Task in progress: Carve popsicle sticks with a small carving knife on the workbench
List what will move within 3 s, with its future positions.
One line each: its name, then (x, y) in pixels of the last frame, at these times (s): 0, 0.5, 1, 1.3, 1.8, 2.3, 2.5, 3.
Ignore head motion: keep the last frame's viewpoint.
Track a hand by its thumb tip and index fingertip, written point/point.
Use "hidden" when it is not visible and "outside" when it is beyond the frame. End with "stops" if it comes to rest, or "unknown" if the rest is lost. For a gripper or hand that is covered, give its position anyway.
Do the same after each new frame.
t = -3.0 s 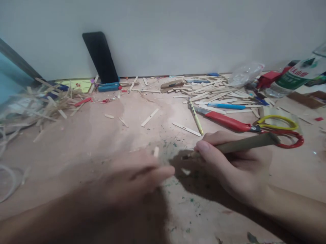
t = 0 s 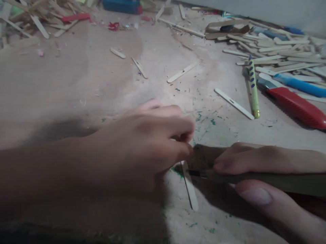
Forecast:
small carving knife with wooden handle: (265, 182) (263, 178) (269, 182) (268, 168) (260, 158) (261, 156) (278, 149) hidden
wooden popsicle stick: (187, 175) (187, 175) (186, 174) (186, 173) (187, 173) (186, 173) (190, 178) (192, 166)
left hand: (167, 151)/(174, 164) (171, 150)/(176, 163) (171, 149)/(172, 165) (176, 148)/(179, 168) (175, 146)/(173, 169) (197, 169)/(194, 164) (184, 156)/(177, 167) (177, 149)/(179, 163)
right hand: (217, 175)/(205, 184) (194, 202)/(195, 176) (193, 195)/(197, 175) (218, 168)/(211, 187) (207, 168)/(209, 176) (210, 166)/(213, 173) (217, 166)/(215, 171) unknown

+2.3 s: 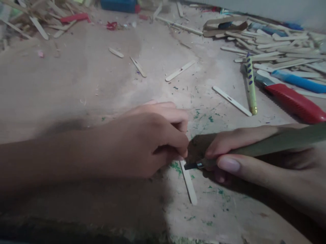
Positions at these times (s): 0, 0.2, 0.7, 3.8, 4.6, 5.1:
small carving knife with wooden handle: (254, 150) (268, 143) hidden (281, 160) (258, 161) (256, 159)
wooden popsicle stick: (185, 169) (189, 174) (190, 162) (190, 147) stops
left hand: (195, 165)/(192, 160) (182, 153)/(176, 164) (175, 147)/(178, 160) (196, 166)/(199, 125) stops
right hand: (205, 161)/(209, 168) (210, 160)/(211, 166) (239, 131)/(238, 150) (246, 153)/(215, 163) (241, 158)/(222, 151) (226, 175)/(218, 149)

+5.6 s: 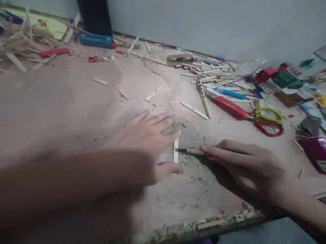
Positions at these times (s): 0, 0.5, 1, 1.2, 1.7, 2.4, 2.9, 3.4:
small carving knife with wooden handle: (216, 155) (216, 151) (213, 143) (212, 142) (215, 143) (209, 144) stops
left hand: (183, 166)/(179, 132) (182, 168)/(179, 131) (178, 168)/(179, 133) (176, 169)/(180, 134) (164, 161)/(168, 147) (161, 151)/(169, 158) (156, 151)/(160, 168) (160, 151)/(169, 161)
right hand: (212, 154)/(192, 152) (209, 152)/(191, 145) (201, 145)/(189, 147) (202, 143)/(187, 148) (201, 145)/(185, 147) (201, 150)/(183, 141) (198, 162)/(181, 149) (198, 166)/(182, 143)

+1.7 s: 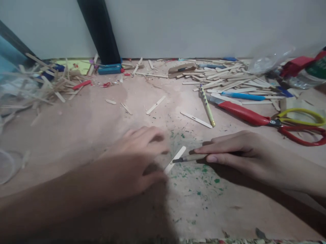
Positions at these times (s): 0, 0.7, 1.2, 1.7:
left hand: (166, 170)/(169, 157) (158, 162)/(167, 168) (154, 161)/(159, 178) (158, 161)/(167, 171)
right hand: (199, 157)/(183, 158) (201, 162)/(181, 153) (201, 174)/(182, 159) (200, 178)/(181, 154)

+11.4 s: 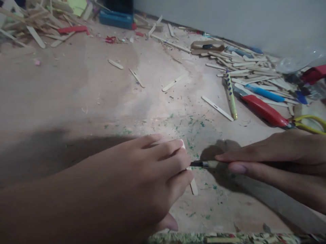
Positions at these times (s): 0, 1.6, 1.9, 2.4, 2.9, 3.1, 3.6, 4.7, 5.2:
small carving knife with wooden handle: (242, 165) (232, 157) (228, 157) (229, 154) (229, 154) (229, 156) (234, 156) (231, 156) (228, 155)
wooden popsicle stick: (188, 167) (186, 160) (186, 158) (184, 157) (184, 157) (184, 157) (183, 157) (182, 157) (180, 157)
left hand: (174, 224)/(188, 175) (185, 178)/(175, 182) (173, 161)/(170, 173) (168, 162)/(169, 176) (165, 161)/(165, 179) (163, 161)/(165, 175) (166, 158)/(167, 167) (147, 161)/(163, 175) (151, 160)/(168, 170)
right hand: (226, 165)/(202, 166) (217, 164)/(197, 159) (203, 191)/(190, 165) (229, 160)/(204, 145) (226, 160)/(201, 148) (227, 162)/(200, 149) (229, 161)/(199, 160) (216, 159)/(191, 154) (226, 161)/(189, 155)

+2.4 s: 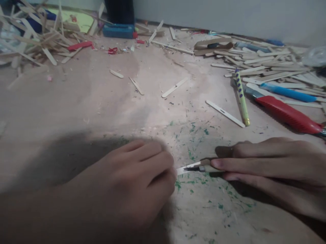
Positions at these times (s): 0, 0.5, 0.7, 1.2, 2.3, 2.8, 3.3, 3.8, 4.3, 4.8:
small carving knife with wooden handle: (234, 171) (235, 171) (235, 174) (240, 176) (237, 174) (234, 171) (235, 173) (232, 172) stops
left hand: (165, 175)/(168, 188) (162, 174)/(164, 192) (161, 173)/(164, 188) (163, 170)/(167, 178) (146, 171)/(162, 187) (150, 170)/(167, 182) (150, 169)/(165, 184) (164, 179)/(173, 179) (147, 170)/(153, 194) (147, 169)/(155, 192)
right hand: (237, 176)/(204, 160) (233, 176)/(200, 162) (234, 179)/(200, 163) (234, 181)/(198, 176) (220, 175)/(191, 167) (230, 180)/(190, 168) (229, 179)/(191, 165) (224, 177)/(189, 164) (220, 178)/(186, 167) (222, 173)/(191, 165)

